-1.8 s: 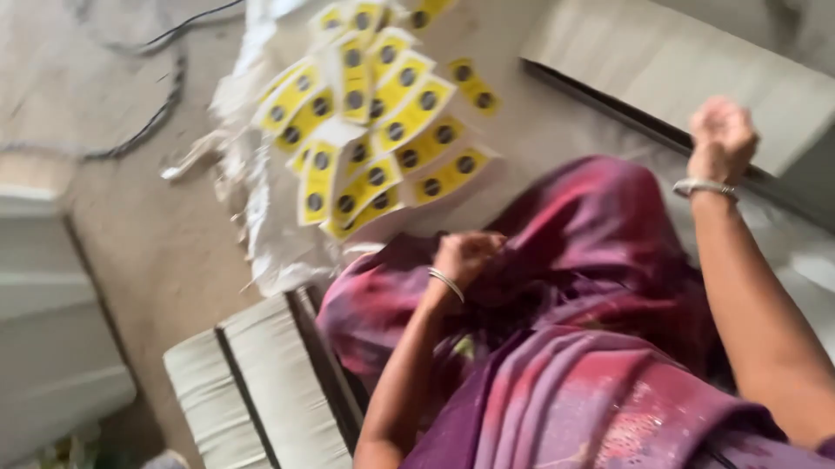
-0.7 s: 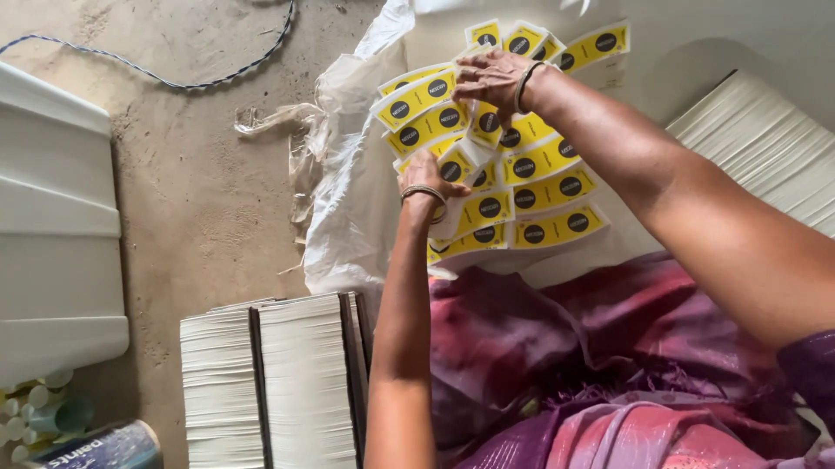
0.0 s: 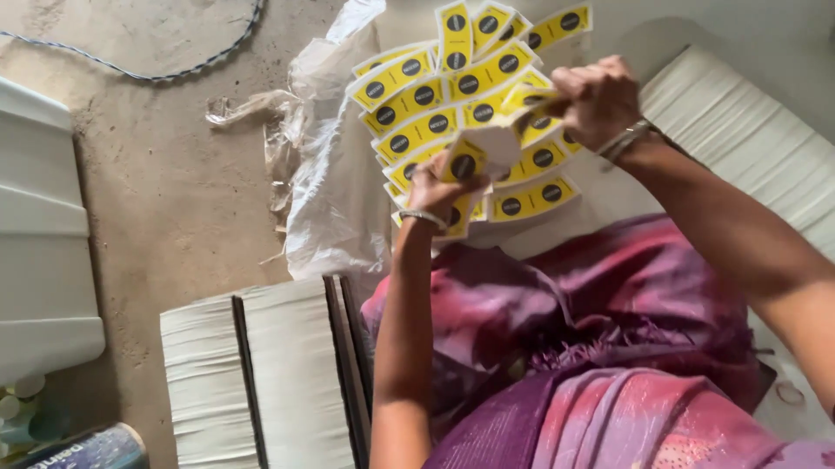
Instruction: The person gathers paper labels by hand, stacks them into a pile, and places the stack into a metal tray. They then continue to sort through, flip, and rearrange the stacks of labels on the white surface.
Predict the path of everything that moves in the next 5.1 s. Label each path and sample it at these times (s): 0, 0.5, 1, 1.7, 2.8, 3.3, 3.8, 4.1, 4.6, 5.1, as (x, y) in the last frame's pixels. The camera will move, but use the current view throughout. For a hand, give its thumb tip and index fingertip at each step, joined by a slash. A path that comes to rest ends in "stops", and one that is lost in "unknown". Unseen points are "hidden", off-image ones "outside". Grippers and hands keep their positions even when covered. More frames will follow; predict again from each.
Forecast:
stack of yellow paper labels: (478, 154) (500, 272) (563, 290) (603, 309) outside outside outside (808, 258) (825, 246) hidden
left hand: (483, 185)/(471, 164) (516, 271)/(520, 247) (528, 270)/(575, 251) (624, 326)/(626, 305) (598, 339)/(637, 279) (587, 343)/(620, 281) (588, 343)/(622, 284) (589, 344)/(623, 283) stops
right hand: (550, 97)/(560, 92) (601, 179)/(594, 178) (563, 226)/(561, 195) (635, 268)/(595, 216) outside outside outside (826, 273)/(828, 276) (765, 256)/(793, 258) (776, 253)/(802, 260)

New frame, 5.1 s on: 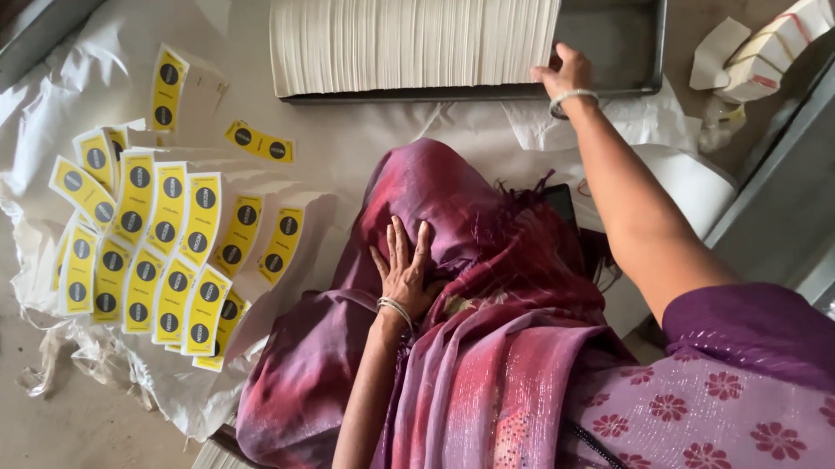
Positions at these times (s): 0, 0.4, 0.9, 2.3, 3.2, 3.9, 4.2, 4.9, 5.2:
stack of yellow paper labels: hidden hidden (31, 319) (41, 352) outside outside outside outside outside
left hand: (449, 284)/(424, 224) (447, 283)/(420, 222) (354, 290)/(338, 270) (179, 323)/(113, 324) (46, 385)/(43, 387) (60, 389)/(65, 389) (56, 393)/(60, 391) (2, 436)/outside (8, 468)/(21, 462)
right hand: (534, 67)/(556, 54) (531, 60)/(563, 22) (349, 153)/(340, 138) (105, 238)/(77, 231) (22, 264)/outside outside outside (130, 286)/(110, 299) (73, 279)/(65, 290)

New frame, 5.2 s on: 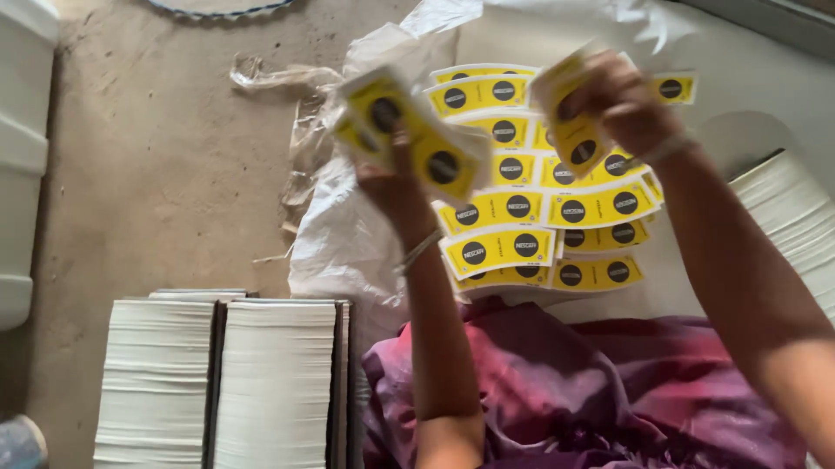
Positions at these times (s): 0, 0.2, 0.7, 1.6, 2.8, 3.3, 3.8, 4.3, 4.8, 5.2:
stack of yellow paper labels: (415, 137) (509, 137) (536, 174) (595, 238) hidden hidden hidden hidden hidden hidden
fanned bunch of yellow paper labels: hidden hidden hidden hidden hidden hidden hidden hidden (516, 269) (507, 255)
left hand: (391, 130)/(375, 131) (456, 135)/(464, 127) (533, 151)/(527, 91) (619, 191)/(607, 181) (484, 147)/(421, 121) (521, 166)/(514, 112) (516, 143)/(509, 116) (529, 134)/(506, 118) (519, 195)/(514, 152) (501, 165)/(493, 155)
right hand: (570, 120)/(557, 116) (559, 114)/(545, 98) (593, 173)/(556, 159) (601, 260)/(593, 237) (558, 166)/(564, 102) (550, 179)/(545, 122) (548, 187)/(539, 125) (544, 196)/(539, 131) (556, 205)/(537, 149) (560, 162)/(565, 161)

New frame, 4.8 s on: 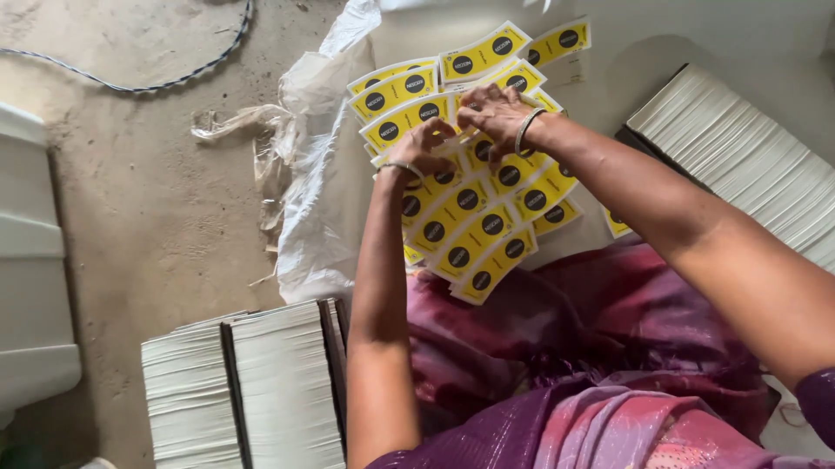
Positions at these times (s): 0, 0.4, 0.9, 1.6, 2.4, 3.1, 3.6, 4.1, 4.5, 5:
stack of yellow paper labels: hidden hidden hidden hidden (509, 145) (502, 146) (505, 146) (518, 141) (523, 137) (540, 123)
fanned bunch of yellow paper labels: (472, 237) (467, 226) (475, 226) (475, 226) (475, 226) (483, 227) (487, 225) (486, 220) (490, 217) (474, 208)
left hand: (453, 170)/(442, 133) (436, 148)/(429, 140) (487, 172)/(467, 123) (473, 151)/(468, 132) (447, 173)/(409, 139) (451, 178)/(407, 143) (459, 184)/(437, 170) (462, 159)/(444, 136) (490, 187)/(469, 110) (450, 161)/(438, 146)
right hand: (493, 170)/(461, 125) (482, 130)/(486, 128) (493, 101)/(504, 96) (516, 157)/(481, 117) (527, 172)/(487, 125) (525, 167)/(476, 131) (523, 171)/(474, 135) (517, 167)/(499, 138) (505, 156)/(504, 133) (513, 139)/(525, 140)

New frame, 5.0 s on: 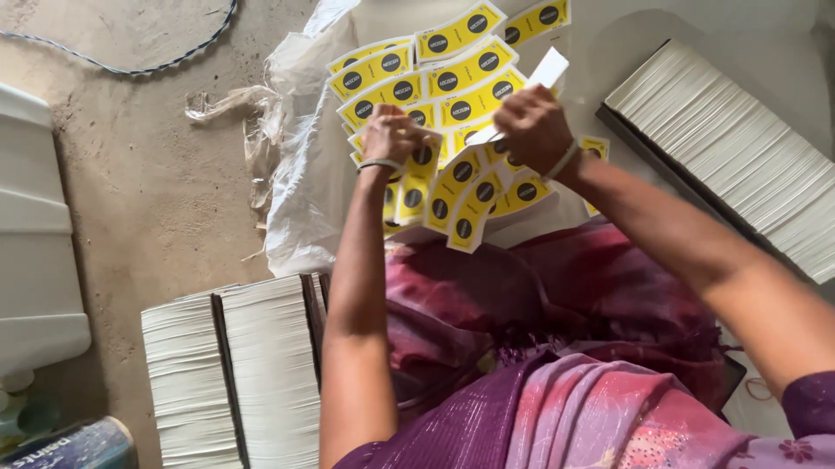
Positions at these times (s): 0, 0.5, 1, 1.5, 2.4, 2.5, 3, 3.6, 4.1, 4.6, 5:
stack of yellow paper labels: (517, 102) (494, 92) (499, 117) (579, 151) (507, 252) (508, 244) (543, 245) hidden hidden hidden hidden
fanned bunch of yellow paper labels: (449, 189) (431, 187) (423, 186) (430, 167) (430, 167) (430, 167) (430, 167) (430, 167) (492, 171) (518, 192) (520, 189)
left hand: (432, 142)/(422, 127) (478, 167)/(469, 147) (468, 172)/(467, 151) (482, 146)/(464, 115) (512, 226)/(502, 205) (506, 215)/(494, 196) (529, 198)/(517, 181) (392, 201)/(383, 192) (405, 156)/(384, 133) (461, 161)/(430, 152) (462, 178)/(450, 167)
right hand: (490, 119)/(502, 120) (477, 100)/(482, 94) (484, 144)/(476, 135) (579, 125)/(581, 102) (554, 240)/(520, 246) (556, 241)/(516, 245) (554, 235)/(551, 222) (574, 173)/(581, 167) (514, 179)/(514, 176) (520, 182)/(521, 173) (529, 177)/(530, 167)

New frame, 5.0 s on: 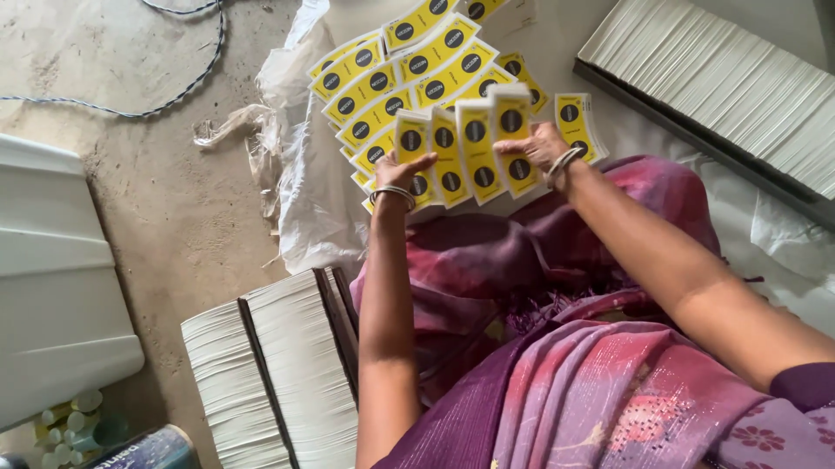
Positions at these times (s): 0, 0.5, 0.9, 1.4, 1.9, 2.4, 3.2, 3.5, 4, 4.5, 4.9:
fanned bunch of yellow paper labels: (465, 151) (473, 157) (469, 192) (484, 196) (515, 212) (530, 268) hidden hidden hidden hidden hidden
thin bunch of yellow paper labels: hidden (420, 160) (420, 160) (420, 160) (420, 160) (420, 160) (420, 160) (432, 155) (471, 193) (496, 179) (485, 199)
left hand: (435, 158)/(424, 150) (413, 171)/(411, 160) (445, 174)/(454, 161) (464, 180)/(475, 183) (488, 186)/(494, 189) (520, 240)/(527, 215) (459, 188)/(436, 167) (437, 179)/(403, 157) (460, 201)/(463, 201) (452, 201)/(453, 202) (465, 205)/(466, 206)
right hand: (499, 145)/(500, 135) (545, 140)/(544, 114) (495, 174)/(503, 145) (523, 169)/(527, 156) (501, 211)/(512, 177) (548, 276)/(525, 284) (559, 132)/(564, 127) (538, 146)/(550, 128) (500, 164)/(498, 172) (549, 172)/(546, 172) (527, 183)/(527, 191)

